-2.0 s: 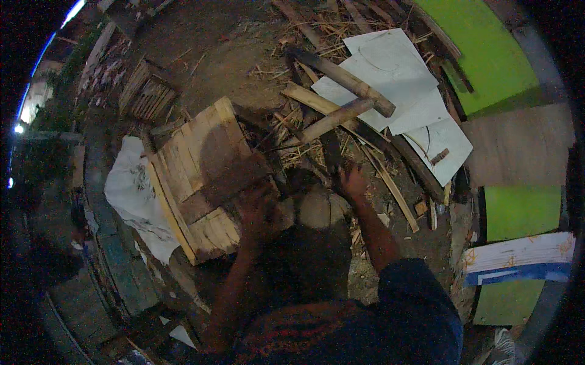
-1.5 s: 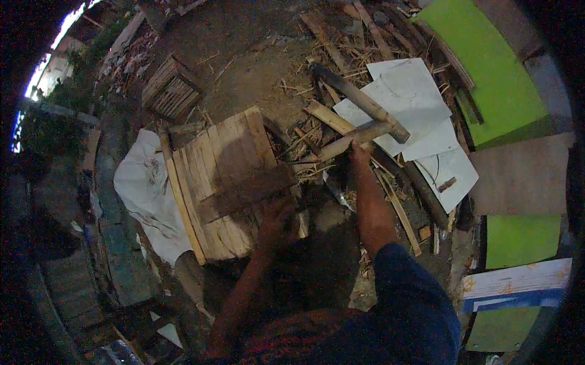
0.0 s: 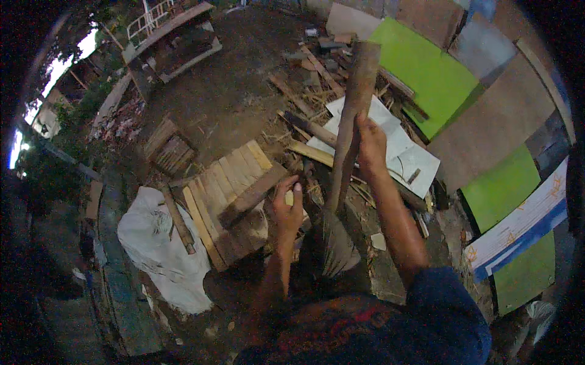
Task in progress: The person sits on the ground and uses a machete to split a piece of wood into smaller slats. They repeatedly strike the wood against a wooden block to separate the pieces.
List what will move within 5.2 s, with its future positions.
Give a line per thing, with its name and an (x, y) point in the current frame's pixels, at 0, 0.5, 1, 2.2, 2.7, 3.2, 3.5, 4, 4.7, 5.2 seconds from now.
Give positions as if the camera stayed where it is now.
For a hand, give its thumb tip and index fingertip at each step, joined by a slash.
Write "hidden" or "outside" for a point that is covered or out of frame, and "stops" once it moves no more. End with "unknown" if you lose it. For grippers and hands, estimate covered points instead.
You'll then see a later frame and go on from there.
split bamboo piece: (352, 126) (283, 224) (274, 222) (287, 210) (202, 187) (170, 166) (180, 163) (165, 178) (148, 225) (154, 223)
machete: hidden hidden hidden (339, 217) (371, 165) (309, 183) (311, 175) (277, 172) (156, 192) (174, 203)
left hand: (299, 188)/(295, 178) (277, 216)/(280, 211) (271, 227)/(273, 219) (284, 237)/(281, 232) (217, 166)/(197, 158) (174, 156)/(183, 146) (165, 166)/(190, 150) (101, 153)/(112, 138) (111, 213)/(114, 204) (109, 216)/(115, 207)
right hand: (361, 113)/(351, 120) (318, 186)/(298, 188) (300, 196)/(295, 196) (350, 228)/(360, 224) (382, 214)/(383, 211) (316, 231)/(320, 226) (316, 233)/(317, 225) (290, 237)/(295, 224) (195, 267)/(193, 236) (210, 267)/(210, 246)

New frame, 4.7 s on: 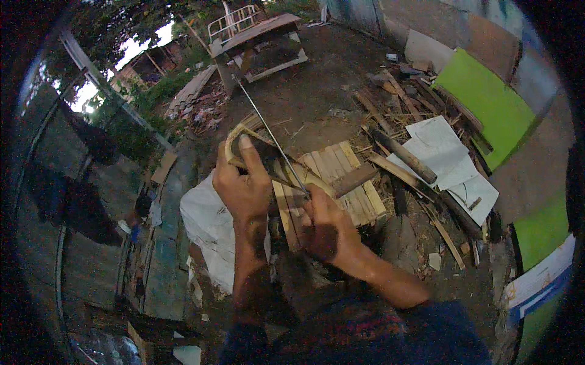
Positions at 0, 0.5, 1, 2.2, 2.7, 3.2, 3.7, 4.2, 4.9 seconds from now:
split bamboo piece: (272, 162) (274, 165) (278, 164) (286, 163) (278, 169) (269, 155) (270, 153) (279, 145) (279, 149)
machete: (276, 146) (287, 161) (312, 170) (329, 188) (336, 197) (333, 198) (337, 194) (349, 197) (330, 187)
left hand: (244, 138)/(243, 137) (238, 142)/(237, 143) (239, 140)/(242, 144) (251, 133)/(256, 143) (229, 141)/(234, 146) (194, 115)/(217, 106) (190, 128)/(228, 111) (210, 115)/(245, 106) (221, 107)/(250, 104)
right hand: (300, 213)/(307, 185) (309, 221)/(315, 202) (322, 229)/(324, 204) (343, 225)/(346, 210) (344, 231)/(351, 219) (337, 232)/(344, 224) (339, 224)/(347, 212) (344, 222)/(351, 215) (340, 230)/(345, 229)

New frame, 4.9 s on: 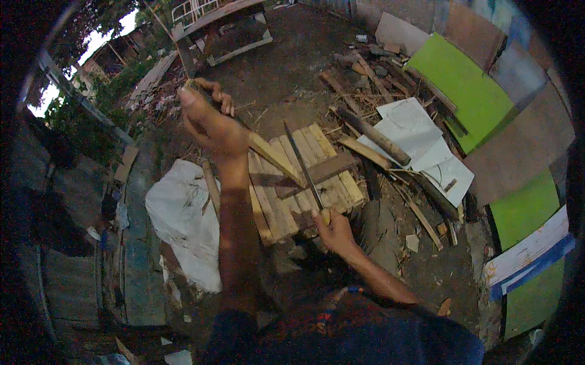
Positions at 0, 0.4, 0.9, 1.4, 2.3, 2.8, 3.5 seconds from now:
split bamboo piece: (250, 139) (241, 147) (245, 151) (257, 131) (245, 138) (239, 187) (328, 192)
machete: (305, 173) (304, 183) (315, 179) (313, 181) (312, 190) (358, 163) (408, 107)
left hand: (177, 91)/(213, 85) (155, 114)/(187, 99) (158, 116)/(191, 102) (196, 74)/(219, 73) (162, 106)/(194, 89) (140, 234)/(150, 206) (236, 198)/(237, 186)
right hand: (319, 220)/(324, 218) (318, 216)/(322, 216) (327, 208)/(330, 209) (325, 215)/(328, 217) (324, 217)/(331, 220) (336, 196)/(338, 204) (362, 154)/(365, 151)

